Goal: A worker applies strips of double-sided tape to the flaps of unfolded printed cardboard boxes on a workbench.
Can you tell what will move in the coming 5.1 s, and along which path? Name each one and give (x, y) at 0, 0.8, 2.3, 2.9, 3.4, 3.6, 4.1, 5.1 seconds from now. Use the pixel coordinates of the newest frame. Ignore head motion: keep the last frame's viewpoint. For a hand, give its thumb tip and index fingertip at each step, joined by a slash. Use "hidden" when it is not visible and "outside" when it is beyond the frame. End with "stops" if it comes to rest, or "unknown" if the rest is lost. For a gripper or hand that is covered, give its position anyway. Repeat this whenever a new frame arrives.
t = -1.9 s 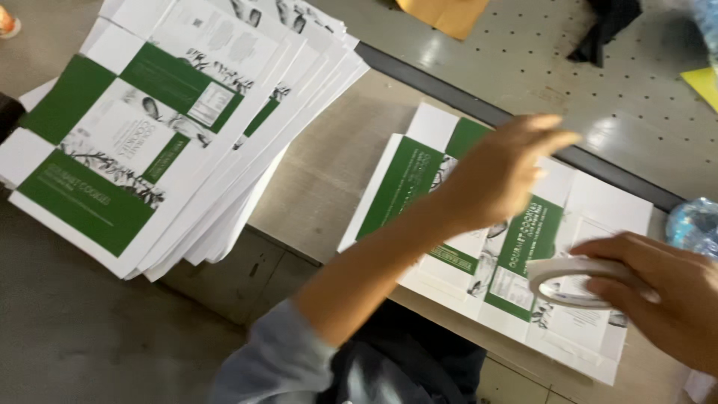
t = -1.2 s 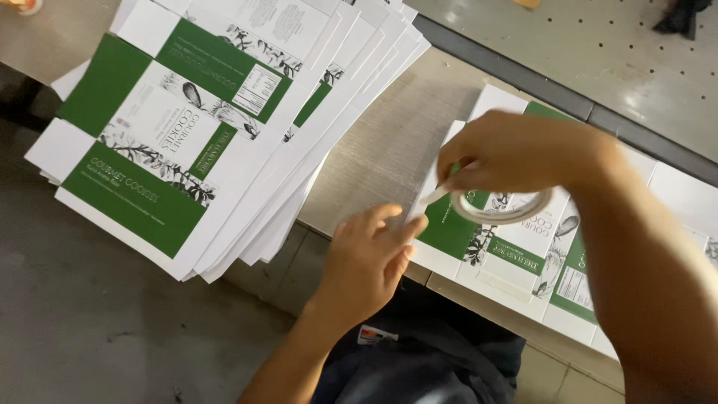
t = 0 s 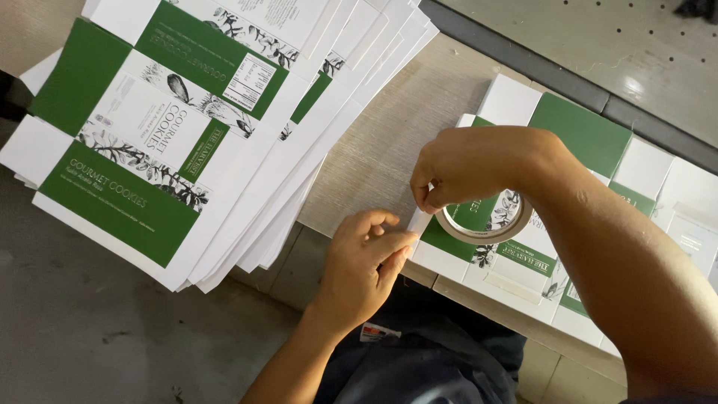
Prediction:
roll of white double-sided tape: (484, 208) (518, 133) (515, 131) (519, 118) (666, 103) (570, 260) (498, 327) (504, 344)
left hand: (407, 245)/(416, 235) (405, 245)/(418, 238) (447, 170)/(458, 147) (441, 176)/(458, 130) (440, 177)/(459, 129) (441, 175)/(461, 126) (429, 210)/(449, 171) (456, 172)/(457, 132)
right hand: (427, 211)/(429, 209) (461, 140)/(485, 127) (465, 124)/(475, 98) (514, 94)/(497, 90) (717, 46)/(668, 41) (577, 228)/(587, 205) (492, 302)/(473, 247) (500, 313)/(490, 267)

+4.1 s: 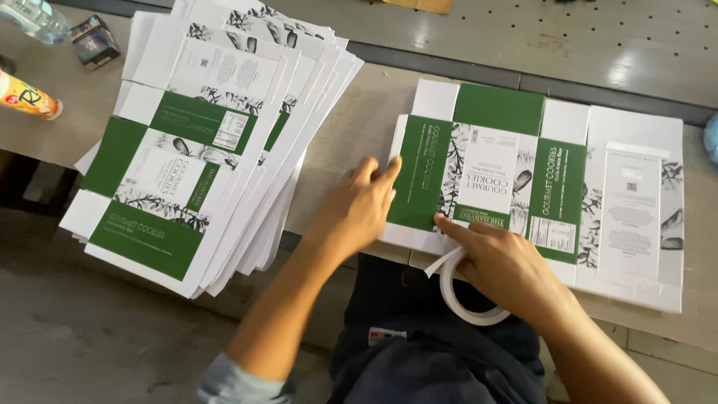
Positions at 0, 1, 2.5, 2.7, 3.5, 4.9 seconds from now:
roll of white double-sided tape: (478, 286) (485, 299) (566, 353) (544, 337) (494, 283) (559, 294)
left hand: (387, 194)/(398, 160) (402, 159)/(397, 130) unknown
right hand: (468, 265)/(439, 220) (474, 272)/(453, 232) (593, 342)/(560, 310) (562, 316)/(545, 300) (496, 243)/(485, 239) (539, 262)/(501, 252)

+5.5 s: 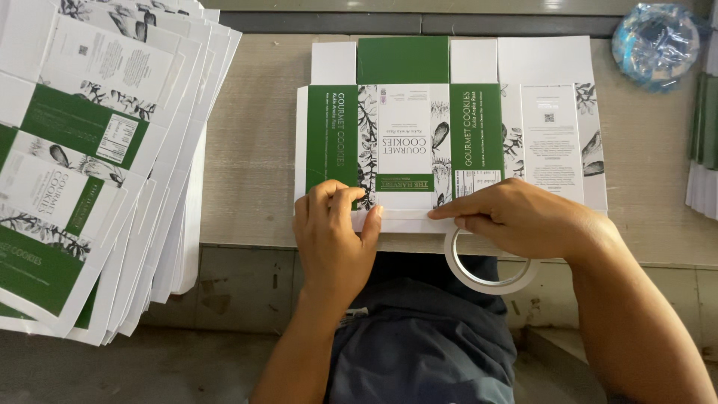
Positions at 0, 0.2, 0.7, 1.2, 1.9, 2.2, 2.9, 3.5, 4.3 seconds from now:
roll of white double-sided tape: (490, 255) (491, 256) (486, 265) (612, 263) (600, 257) (652, 256) (650, 256) (651, 262) (615, 136)
left hand: (376, 209)/(361, 197) (394, 211)/(392, 186) (429, 214)/(412, 194) (482, 206)/(478, 183) (529, 214)/(516, 193) (530, 212)/(518, 193) (526, 213)/(524, 185) (583, 213)/(558, 175) (508, 86)/(512, 80)
right hand: (465, 216)/(432, 220) (463, 218)/(430, 218) (486, 243)/(474, 240) (593, 231)/(574, 218) (577, 215)/(557, 209) (620, 224)/(586, 218) (617, 218)/(579, 218) (639, 226)/(628, 217) (602, 95)/(591, 100)

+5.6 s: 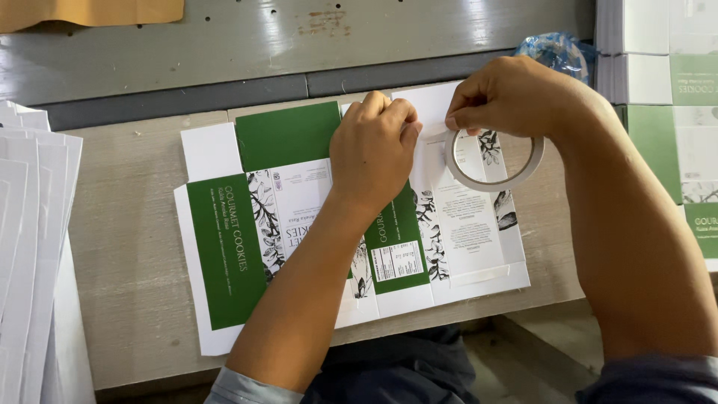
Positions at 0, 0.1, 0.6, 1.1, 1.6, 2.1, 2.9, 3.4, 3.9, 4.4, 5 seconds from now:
roll of white double-sided tape: (494, 148) (494, 148) (524, 142) (522, 145) (522, 143) (550, 130) (492, 281) (462, 262) (460, 269) (242, 291) (251, 237)
left hand: (412, 126)/(408, 131) (417, 128)/(408, 129) (419, 129)/(408, 128) (419, 130)/(409, 128) (423, 125)/(417, 100) (473, 117)/(457, 67) (445, 118)/(455, 69) (449, 146)/(463, 124) (384, 221)/(386, 158) (141, 397)/(153, 377) (196, 365)/(198, 299)
right hand: (456, 120)/(454, 133) (455, 120)/(455, 132) (467, 123)/(512, 126) (464, 127)/(509, 130) (465, 125)/(510, 133) (532, 108)/(513, 102) (475, 247)/(462, 244) (469, 230)/(460, 225) (464, 237)/(440, 223) (195, 294)/(207, 290) (201, 198)/(214, 204)

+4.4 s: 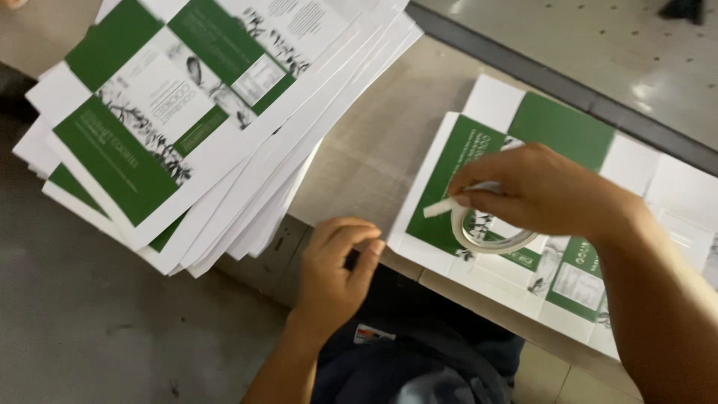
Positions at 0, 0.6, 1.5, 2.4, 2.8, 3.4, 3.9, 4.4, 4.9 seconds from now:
roll of white double-sided tape: (496, 220) (509, 186) (460, 208) (474, 155) (488, 133) (486, 135) (491, 132) (503, 109) (481, 103)
left hand: (378, 241)/(379, 234) (431, 248)/(427, 204) (388, 234)/(391, 222) (387, 231)/(397, 227) (385, 232)/(399, 226) (386, 232)/(401, 225) (428, 158)/(433, 148) (426, 164)/(439, 133) (419, 167)/(438, 130)
right hand: (462, 198)/(452, 201) (503, 134)/(493, 144) (405, 207)/(411, 212) (428, 171)/(452, 169) (437, 140)/(469, 133) (436, 142)/(468, 127) (445, 132)/(465, 115) (480, 96)/(457, 96) (467, 73)/(459, 90)

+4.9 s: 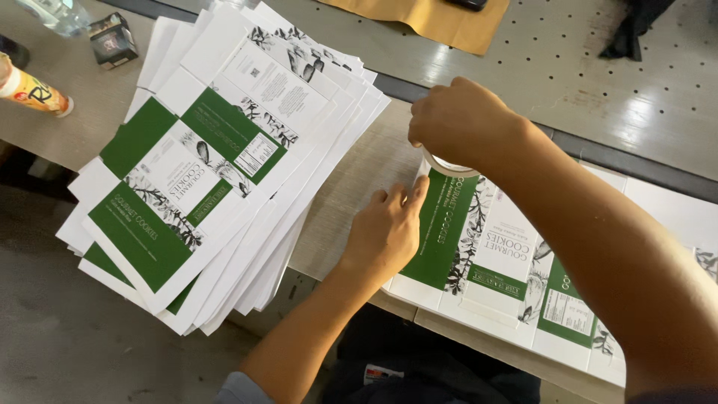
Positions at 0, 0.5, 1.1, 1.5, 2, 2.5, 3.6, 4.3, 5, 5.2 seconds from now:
roll of white double-sided tape: (455, 151) (389, 115) (516, 348) (505, 349) (519, 384) (522, 401) (527, 391) (502, 361) (505, 357) (530, 364)
unfolded green and white cookie box: (544, 249) (544, 249) (544, 249) (544, 249) (544, 249) (554, 264) (208, 167) (200, 177) stops
left hand: (408, 213)/(421, 179) (405, 213)/(421, 176) (414, 213)/(424, 194) (384, 297)/(398, 271) (385, 288)/(394, 263) (400, 263)/(400, 242) (131, 286)/(101, 274) (443, 293)/(449, 279) (465, 299)/(449, 281) (462, 298)/(447, 281)
right hand: (439, 128)/(434, 142) (390, 92)/(360, 96) (490, 320)/(466, 277) (488, 324)/(468, 285) (491, 340)/(475, 298) (515, 341)/(499, 327) (560, 383)/(541, 361) (501, 319)/(491, 308) (497, 310)/(491, 303) (520, 329)/(503, 307)

